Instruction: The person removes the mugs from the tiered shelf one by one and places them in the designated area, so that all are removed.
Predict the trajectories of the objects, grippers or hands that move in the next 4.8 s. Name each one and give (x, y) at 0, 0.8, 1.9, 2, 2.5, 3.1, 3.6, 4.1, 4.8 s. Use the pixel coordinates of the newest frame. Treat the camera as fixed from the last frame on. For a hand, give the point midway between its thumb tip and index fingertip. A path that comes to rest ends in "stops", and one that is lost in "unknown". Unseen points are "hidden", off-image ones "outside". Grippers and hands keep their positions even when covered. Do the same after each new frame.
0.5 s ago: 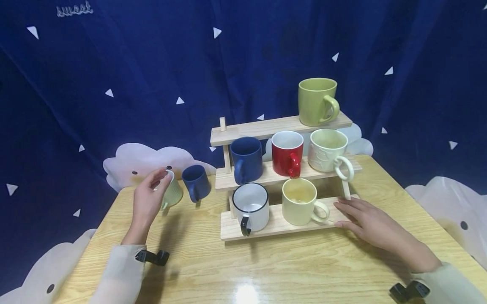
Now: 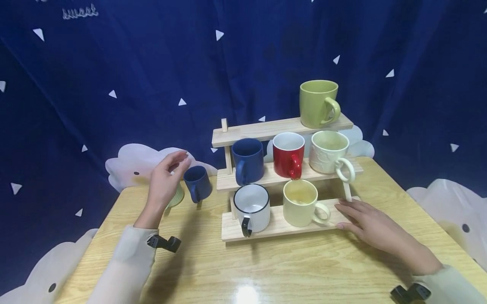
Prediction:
left hand: (190, 156) (231, 133) (296, 116) (302, 114) (325, 108) (341, 112) (339, 109) (331, 110) (313, 111)

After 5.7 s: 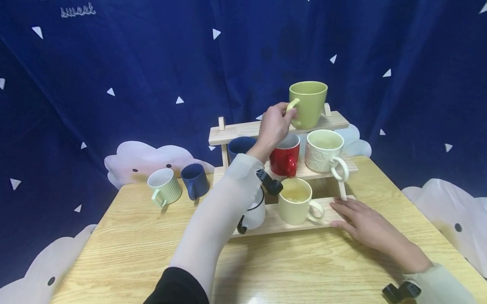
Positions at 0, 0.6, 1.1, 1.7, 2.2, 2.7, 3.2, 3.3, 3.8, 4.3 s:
olive green mug: (307, 105) (301, 106) (287, 104) (259, 99) (238, 101) (217, 106) (187, 114) (181, 116) (161, 132) (147, 148)
left hand: (297, 109) (286, 109) (270, 107) (242, 104) (220, 107) (198, 115) (170, 125) (165, 127) (146, 144) (132, 161)

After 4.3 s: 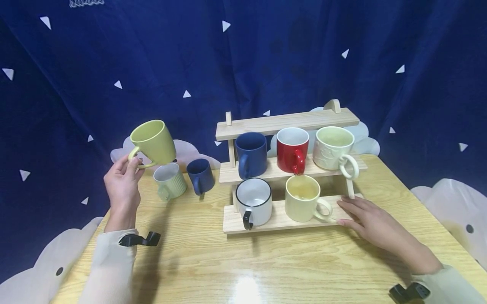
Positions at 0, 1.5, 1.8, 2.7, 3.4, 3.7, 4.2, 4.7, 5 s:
olive green mug: (154, 143) (128, 178) (130, 179) (132, 185) stops
left hand: (139, 155) (119, 193) (120, 194) (123, 196) (126, 196) (125, 197) (118, 193) (120, 184) (131, 180)

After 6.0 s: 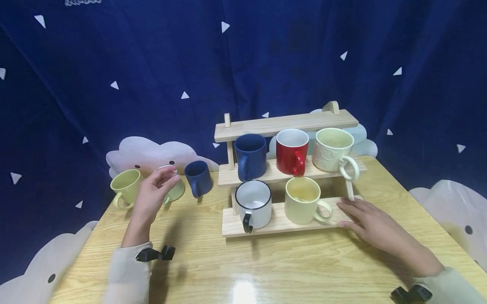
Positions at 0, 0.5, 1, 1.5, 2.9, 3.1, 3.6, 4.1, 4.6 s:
left hand: (180, 173) (207, 172) (230, 168) (244, 167) (248, 167) (249, 167) (248, 169) (246, 168) (245, 167)

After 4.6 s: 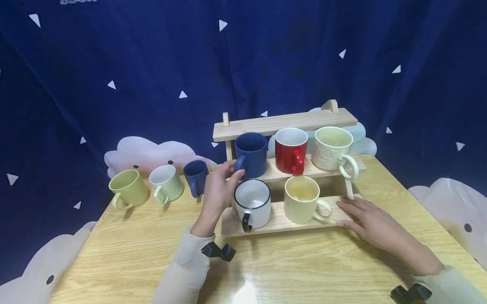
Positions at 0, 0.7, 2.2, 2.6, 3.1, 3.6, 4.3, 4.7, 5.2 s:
large navy blue mug: (251, 155) (224, 152) (194, 195) (194, 203) (192, 206) stops
left hand: (244, 166) (217, 167) (188, 212) (190, 218) (189, 222) (189, 224) (191, 226) (191, 224) (192, 222)

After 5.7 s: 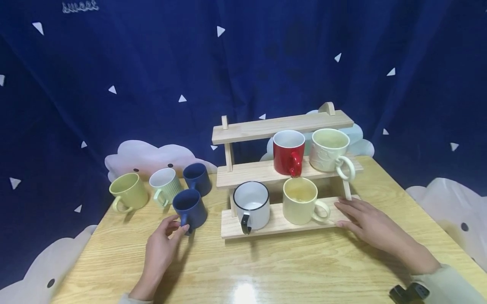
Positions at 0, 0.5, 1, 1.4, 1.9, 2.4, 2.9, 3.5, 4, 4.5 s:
left hand: (186, 220) (188, 214) (212, 201) (238, 192) (271, 180) (288, 172) (299, 168) (298, 166) (287, 168) (276, 167)

